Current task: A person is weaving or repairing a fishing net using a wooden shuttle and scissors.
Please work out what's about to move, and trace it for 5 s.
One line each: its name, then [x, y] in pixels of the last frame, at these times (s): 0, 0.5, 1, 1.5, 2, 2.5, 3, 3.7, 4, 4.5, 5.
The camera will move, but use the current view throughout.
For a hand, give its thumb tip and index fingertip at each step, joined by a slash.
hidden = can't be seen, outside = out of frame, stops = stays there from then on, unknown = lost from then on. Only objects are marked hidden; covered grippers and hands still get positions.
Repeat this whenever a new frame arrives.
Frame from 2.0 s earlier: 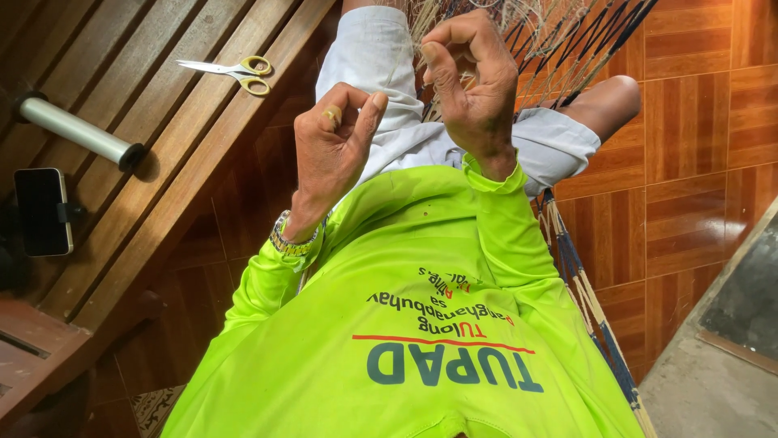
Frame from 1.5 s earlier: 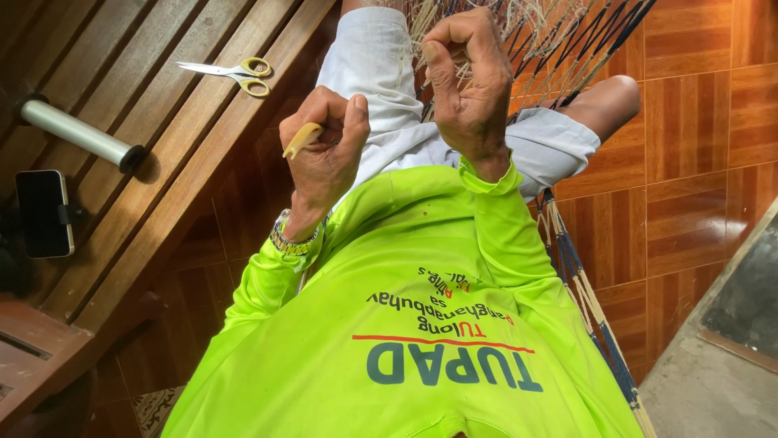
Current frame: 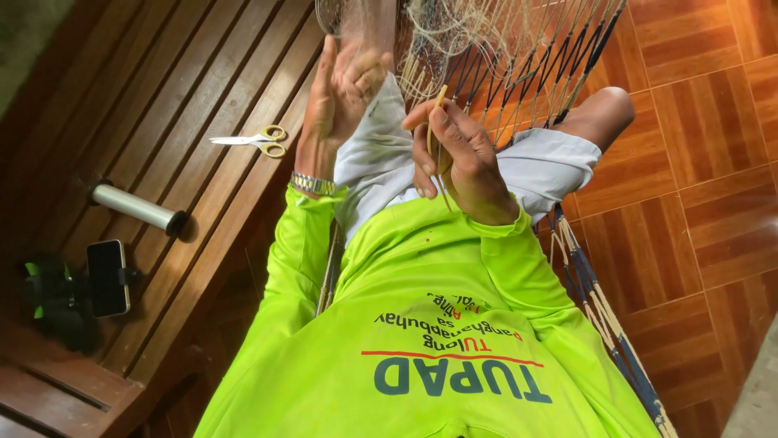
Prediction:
yellow wooden netting shuttle: [433, 134] [432, 139] [469, 114] [473, 114] [467, 115] [459, 111] [481, 140] [474, 99] [463, 124] [539, 71] [497, 67]
fishing net: [425, 34] [402, 52] [407, 53] [400, 53] [391, 66] [385, 58] [375, 64] [378, 64] [376, 64] [372, 60] [363, 63]
left hand: [326, 46]/[361, 38] [336, 100]/[344, 106] [319, 106]/[332, 98] [328, 103]/[337, 118] [334, 110]/[346, 125] [334, 108]/[341, 127] [354, 127]/[332, 140] [345, 122]/[331, 142] [358, 125]/[330, 134] [317, 107]/[311, 121] [305, 107]/[297, 124]
right hand: [436, 111]/[407, 128] [443, 96]/[411, 101] [447, 94]/[448, 98] [451, 93]/[448, 94] [442, 96]/[441, 101] [429, 107]/[420, 119] [432, 141]/[434, 150] [417, 91]/[429, 95] [434, 119]/[409, 100] [574, 63]/[558, 67] [532, 83]/[522, 63]

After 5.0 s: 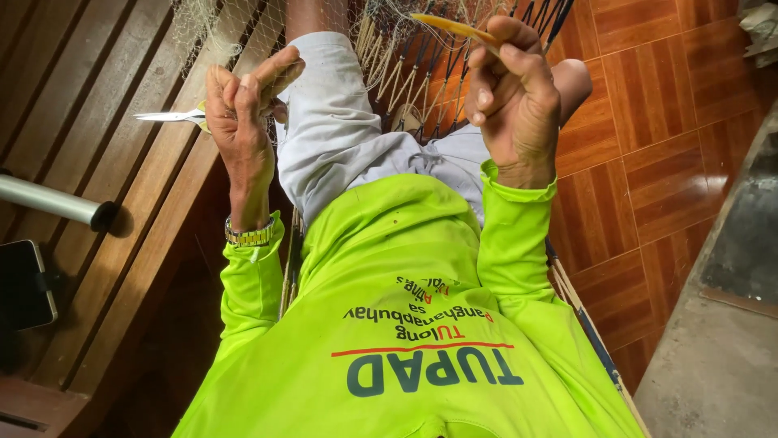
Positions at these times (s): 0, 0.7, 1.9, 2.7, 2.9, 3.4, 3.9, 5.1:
yellow wooden netting shuttle: [468, 33] [446, 59] [460, 73] [590, 44] [590, 40] [358, 156] [386, 104] [358, 56]
fishing net: [316, 24] [283, 37] [292, 45] [342, 41] [341, 46] [376, 29] [369, 36] [360, 46]
left hand: [250, 78]/[242, 98] [222, 73]/[213, 98] [245, 72]/[234, 99] [283, 86]/[296, 101] [288, 88]/[294, 105] [336, 64]/[301, 61] [296, 50]/[317, 57] [303, 60]/[335, 61]
right hand: [505, 52]/[495, 29] [482, 76]/[450, 53] [444, 67]/[470, 98] [626, 30]/[594, 29] [615, 42]/[566, 49] [374, 207]/[375, 221] [404, 120]/[391, 103] [392, 53]/[368, 54]

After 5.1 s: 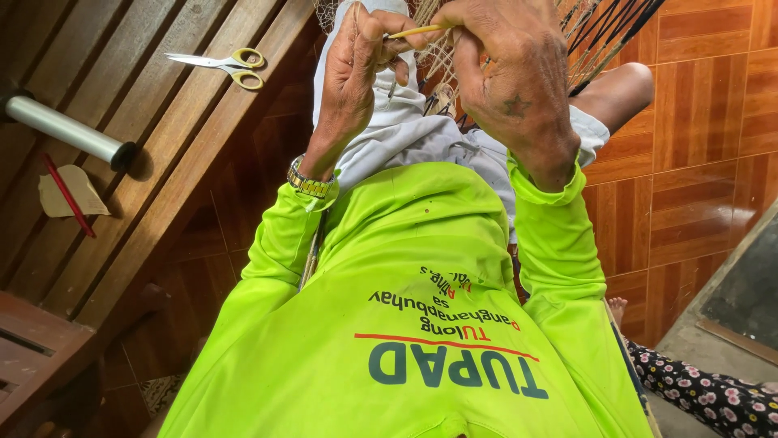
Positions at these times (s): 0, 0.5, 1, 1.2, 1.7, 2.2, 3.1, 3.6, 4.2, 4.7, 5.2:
yellow wooden netting shuttle: [428, 29] [435, 31] [418, 32] [412, 29] [483, 93] [495, 79] [456, 44] outside [458, 85] [351, 177] [445, 63]
fishing net: [432, 18] [432, 14] [430, 6] [428, 4] [425, 12] outside outside outside outside outside outside
left hand: [368, 24]/[399, 30] [352, 30]/[375, 45] [353, 24]/[404, 34] [338, 31]/[376, 51] [326, 26]/[368, 19] [336, 18]/[359, 35] [310, 31]/[353, 38] [382, 29]/[354, 48] [358, 43]/[352, 52] [400, 41]/[352, 40] [339, 17]/[377, 41]
right hand: [466, 31]/[440, 28] [452, 32]/[432, 29] [432, 33]/[421, 31] [427, 36]/[414, 33] [490, 101]/[464, 99] [502, 94]/[481, 80] [479, 47]/[462, 44] [578, 11]/[525, 41] [455, 110]/[407, 37] [365, 182]/[319, 145] [468, 75]/[456, 59]

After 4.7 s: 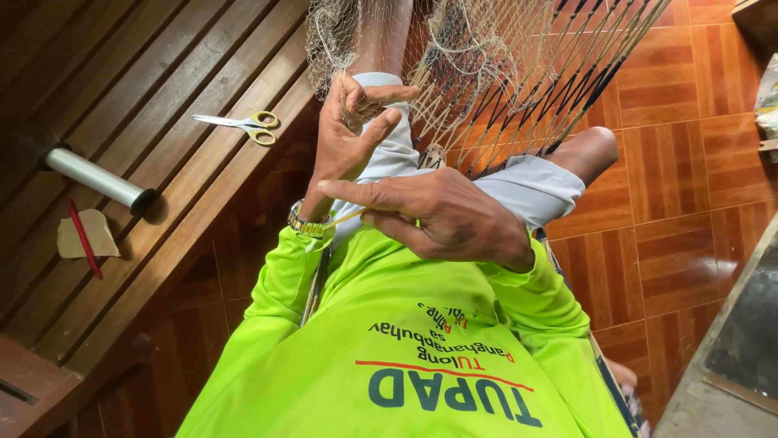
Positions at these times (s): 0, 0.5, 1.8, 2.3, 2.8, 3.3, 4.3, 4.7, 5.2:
yellow wooden netting shuttle: [355, 215] [433, 125] [418, 162] [333, 287] [316, 280] [388, 174] [404, 107] [398, 124] [379, 126]
fishing net: [419, 46] [411, 55] [412, 80] [424, 74] [425, 70] [408, 74] [396, 69] [406, 70] [412, 69]
left hand: [397, 109]/[358, 108] [349, 91]/[378, 109] [343, 89]/[349, 101] [364, 99]/[349, 92] [402, 98]/[354, 92] [363, 93]/[342, 106] [369, 107]/[338, 124] [377, 125]/[349, 132] [371, 129]/[347, 139]
right hand: [367, 221]/[329, 188] [453, 135]/[442, 123] [436, 171]/[421, 174] [351, 279]/[346, 297] [327, 287]/[339, 315] [400, 185]/[388, 179] [435, 99]/[420, 98] [407, 130]/[403, 95] [365, 120]/[366, 122]

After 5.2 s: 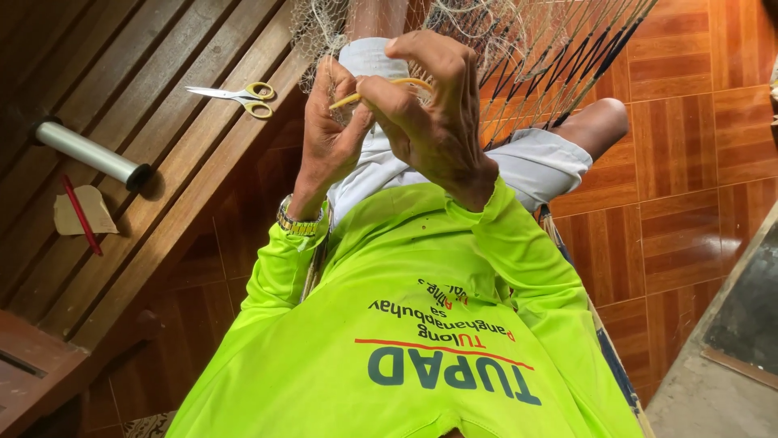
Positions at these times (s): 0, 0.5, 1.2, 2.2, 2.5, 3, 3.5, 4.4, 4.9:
yellow wooden netting shuttle: [379, 89] [381, 187] [472, 123] [520, 22] [513, 69] [464, 110] [432, 137] [390, 65] [388, 60]
fishing net: [413, 29] [411, 32] [410, 32] [380, 30] [408, 24] [410, 26] [411, 16] [404, 18] [403, 20]
left hand: [371, 96]/[346, 107] [367, 95]/[346, 105] [355, 82]/[337, 93] [356, 71]/[378, 92] [352, 72]/[346, 91] [379, 68]/[331, 76] [337, 50]/[324, 82] [343, 59]/[342, 88] [340, 57]/[340, 85]
right hand: [364, 83]/[365, 84] [387, 160]/[380, 166] [412, 129]/[397, 131] [422, 12]/[395, 23] [418, 71]/[392, 78] [358, 238]/[348, 171] [438, 140]/[432, 143] [415, 70]/[391, 55] [415, 66]/[393, 53]

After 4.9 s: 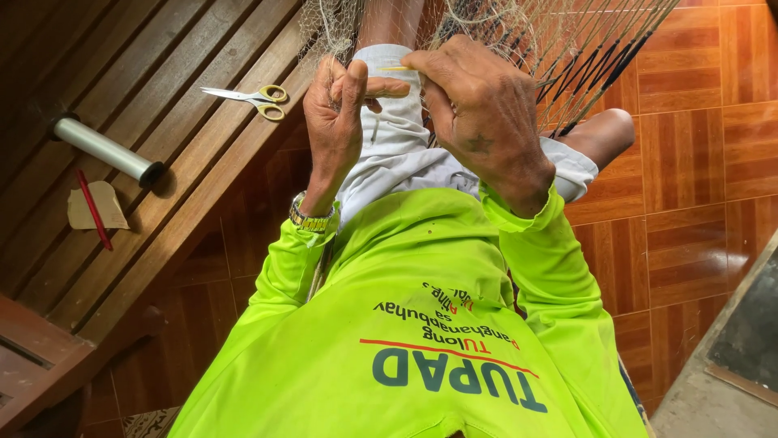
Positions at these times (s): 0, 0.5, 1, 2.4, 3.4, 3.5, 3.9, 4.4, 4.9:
yellow wooden netting shuttle: [404, 68] [399, 96] [430, 159] [523, 80] [519, 63] [519, 62] [529, 57] [514, 63] [557, 97]
fishing net: [419, 29] [428, 27] [431, 29] [435, 26] [437, 22] [437, 20] [436, 24] stops
left hand: [357, 64]/[355, 91] [361, 80]/[381, 95] [352, 70]/[362, 87] [364, 75]/[376, 80] [377, 59]/[374, 48] [387, 63]/[368, 73] [373, 49]/[364, 77] [380, 59]/[399, 78] [359, 48]/[420, 78]
right hand: [429, 74]/[409, 61] [389, 96]/[411, 54] [450, 193]/[427, 162] [475, 64]/[476, 62] [471, 48]/[470, 51] [471, 50]/[470, 54] [479, 44]/[479, 48] [464, 50]/[465, 54] [532, 62]/[536, 51]

